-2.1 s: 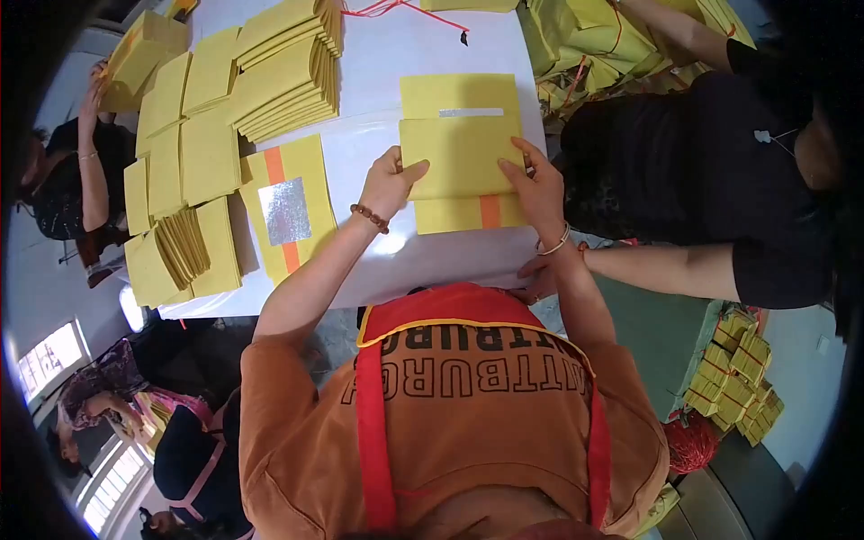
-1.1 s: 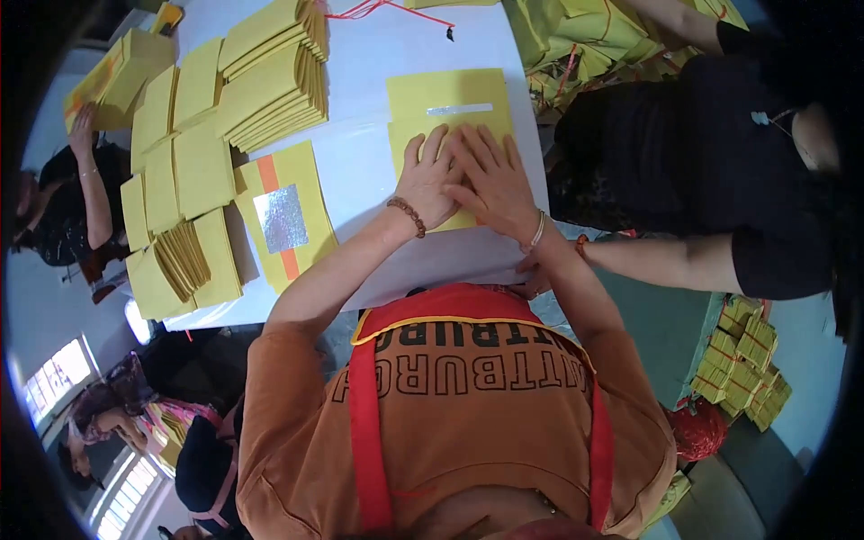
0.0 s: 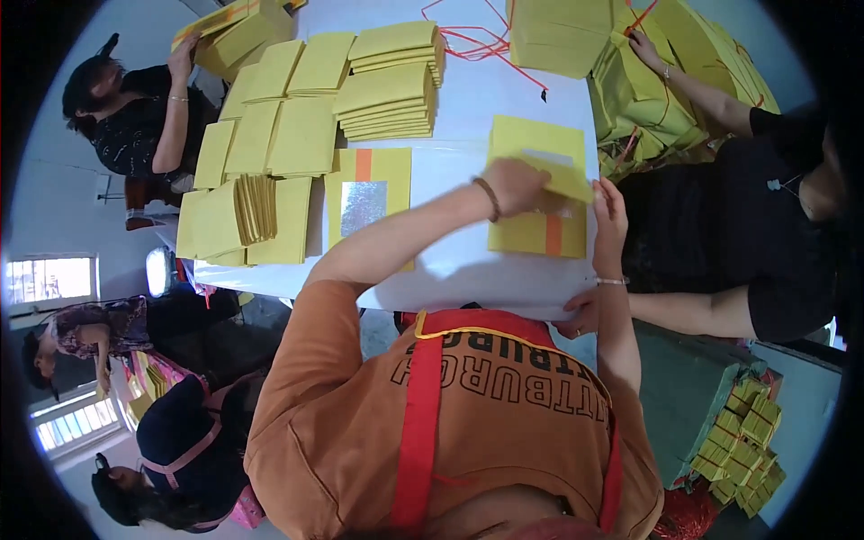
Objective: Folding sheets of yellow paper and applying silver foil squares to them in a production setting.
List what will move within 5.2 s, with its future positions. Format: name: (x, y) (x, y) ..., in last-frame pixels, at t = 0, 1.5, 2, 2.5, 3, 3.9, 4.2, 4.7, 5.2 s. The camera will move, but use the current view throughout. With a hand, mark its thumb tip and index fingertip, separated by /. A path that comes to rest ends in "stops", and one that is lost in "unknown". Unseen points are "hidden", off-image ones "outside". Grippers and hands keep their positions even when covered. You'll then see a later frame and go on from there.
yellow paper with silver foil: (556, 185) (386, 88) stops
yellow paper with silver foil: (535, 197) (535, 197) (544, 189) (546, 188) (546, 185) (542, 184) (551, 171) (542, 190) (549, 173)
left hand: (527, 192)/(547, 168) (369, 123)/(386, 87) (526, 247)/(537, 226) (528, 249)/(536, 234) (527, 227)/(523, 225) (522, 212)/(516, 221) (523, 216)/(527, 201) (497, 224)/(512, 207) (503, 194)/(517, 185)
right hand: (599, 196)/(600, 178) (499, 232)/(490, 228) (565, 215)/(561, 207) (576, 208)/(563, 212) (599, 198)/(572, 213) (581, 208)/(567, 203) (568, 212)/(568, 193) (564, 233)/(563, 220) (586, 210)/(574, 197)

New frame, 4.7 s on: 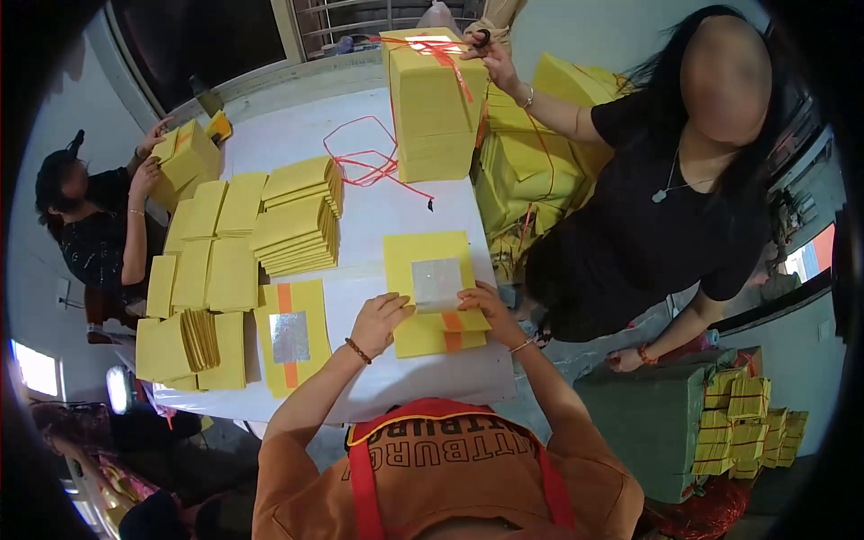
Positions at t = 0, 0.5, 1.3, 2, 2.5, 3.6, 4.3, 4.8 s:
yellow paper with silver foil: (435, 285) (433, 271) (422, 279) (424, 280) (423, 278) (417, 280) (285, 199) (295, 218)
left hand: (402, 324)/(412, 306) (400, 296)/(411, 286) (400, 293)/(393, 297) (400, 295)/(388, 289) (440, 294)/(438, 269) (438, 317)/(431, 277) (288, 216)/(301, 191) (299, 247)/(303, 221)
right hand: (468, 317)/(462, 305) (482, 291)/(466, 283) (462, 285)/(468, 272) (462, 287)/(469, 275) (461, 285)/(468, 273) (441, 287)/(449, 251) (504, 269)/(504, 259) (480, 306)/(481, 292)

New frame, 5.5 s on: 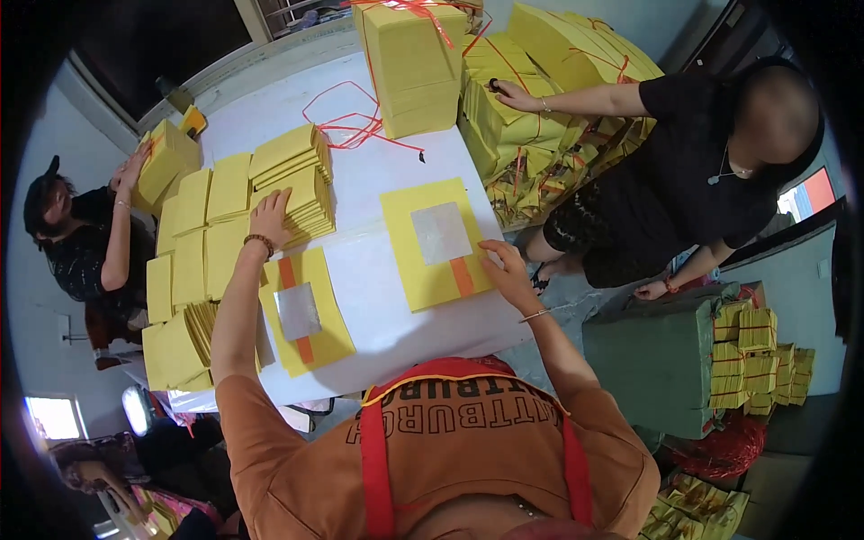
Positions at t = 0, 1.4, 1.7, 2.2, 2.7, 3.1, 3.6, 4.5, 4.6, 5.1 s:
yellow paper with silver foil: (436, 240) (437, 236) (437, 234) (438, 233) (437, 232) (450, 267) (445, 248) stops
left hand: (286, 231)/(288, 188) (431, 279)/(429, 280) (430, 278)/(429, 280) (430, 276)/(428, 278) (405, 281)/(418, 259) (410, 308)/(424, 293) (412, 256)/(409, 268) (422, 252)/(409, 240) (448, 264)/(444, 238) (442, 280)/(447, 248)
right hand: (484, 261)/(483, 246) (490, 239)/(470, 247) (490, 237)/(470, 243) (488, 242)/(472, 241) (477, 262)/(472, 245) (489, 289)/(478, 278) (476, 258)/(475, 237) (476, 254)/(478, 234) (475, 255)/(477, 235) (439, 290)/(438, 253)

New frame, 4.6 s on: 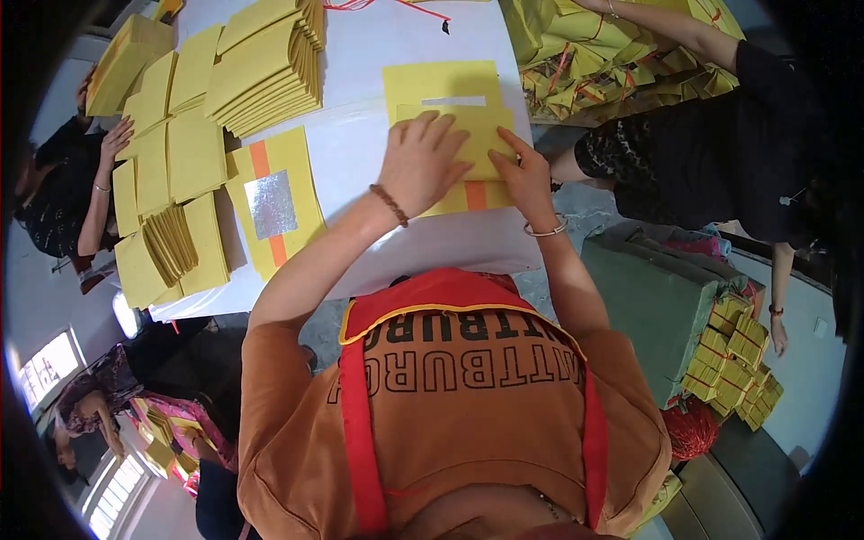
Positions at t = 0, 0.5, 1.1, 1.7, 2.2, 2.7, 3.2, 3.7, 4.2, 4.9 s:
yellow paper with silver foil: (456, 143) (460, 138) (456, 147) (449, 149) (356, 33) (263, 71) (269, 72) (264, 68) (251, 69) (251, 69)
left hand: (458, 163)/(458, 130) (447, 177)/(460, 140) (426, 176)/(439, 130) (453, 186)/(464, 141) (337, 62)/(360, 20) (266, 94)/(273, 63) (280, 107)/(279, 67) (271, 99)/(274, 56) (334, 117)/(345, 76) (439, 188)/(435, 180)
right hand: (493, 155)/(500, 131) (442, 192)/(448, 147) (431, 183)/(443, 143) (477, 167)/(485, 130) (519, 128)/(514, 105) (487, 96)/(486, 66) outside (483, 136)/(469, 117) (493, 167)/(488, 149) (523, 140)/(494, 145)

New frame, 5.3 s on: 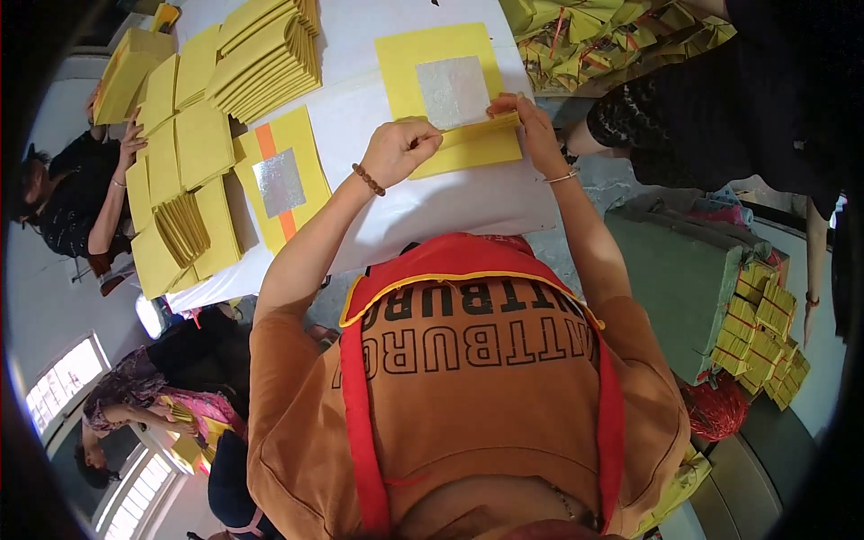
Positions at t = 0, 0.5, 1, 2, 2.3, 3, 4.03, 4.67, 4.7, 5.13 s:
yellow paper with silver foil: (445, 89) (447, 91) (445, 87) (442, 109) (442, 110) (439, 108) (441, 105) (436, 89) (412, 94) (289, 222)
left hand: (435, 140)/(432, 140) (433, 136)/(430, 143) (407, 138)/(421, 113) (400, 121)/(400, 132) (402, 118)/(397, 122) (460, 136)/(462, 103) (445, 150)/(448, 102) (406, 123)/(412, 98) (390, 134)/(394, 108) (285, 236)/(283, 221)
right hand: (520, 97)/(493, 104) (519, 99)/(494, 103) (495, 118)/(493, 100) (487, 116)/(494, 95) (485, 117)/(492, 98) (475, 119)/(486, 85) (453, 140)/(452, 104) (628, 537)/outside (628, 529)/outside (340, 177)/(339, 158)

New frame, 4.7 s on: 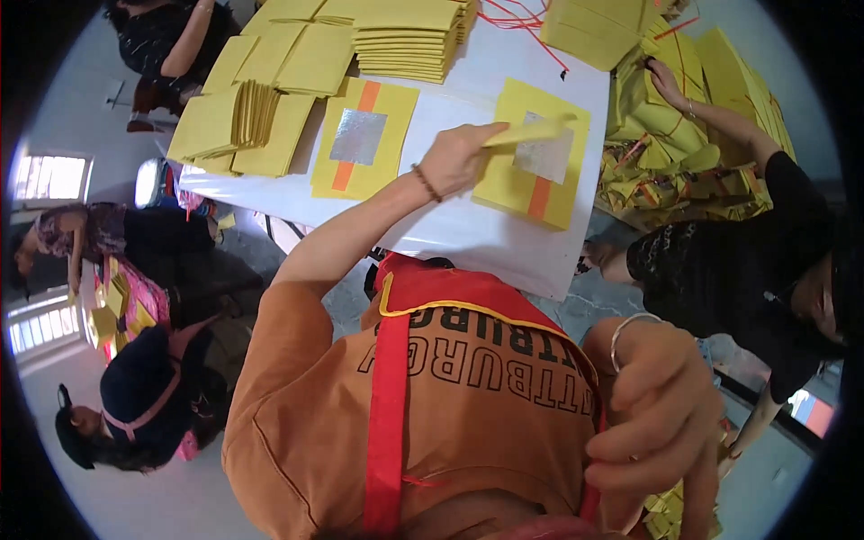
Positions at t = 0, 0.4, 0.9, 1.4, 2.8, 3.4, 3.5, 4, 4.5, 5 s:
yellow paper with silver foil: (527, 131) (350, 172) (352, 184) (374, 110) (392, 106) stops
bunch of yellow sheets with shiny foil and orange stripe: (359, 138) (359, 138) (369, 129) (479, 159) (611, 199) (549, 193) (551, 191) (555, 191) (540, 177) (538, 202)
left hand: (485, 152)/(499, 134) (336, 183)/(340, 170) (335, 191)/(341, 173) (352, 135)/(367, 112) (403, 119)/(402, 106) (529, 160)/(544, 144) (529, 159)/(541, 142) (513, 132)/(537, 146) (506, 165)/(517, 149) (494, 192)/(515, 169)
right hand: (614, 531)/outside (421, 161)/(425, 147) (393, 147)/(402, 143) (523, 190)/(530, 173) (635, 243)/(638, 223) (573, 232)/(595, 209) (574, 227)/(602, 204) (579, 224)/(608, 203) (579, 216)/(600, 202) (613, 192)/(613, 184)

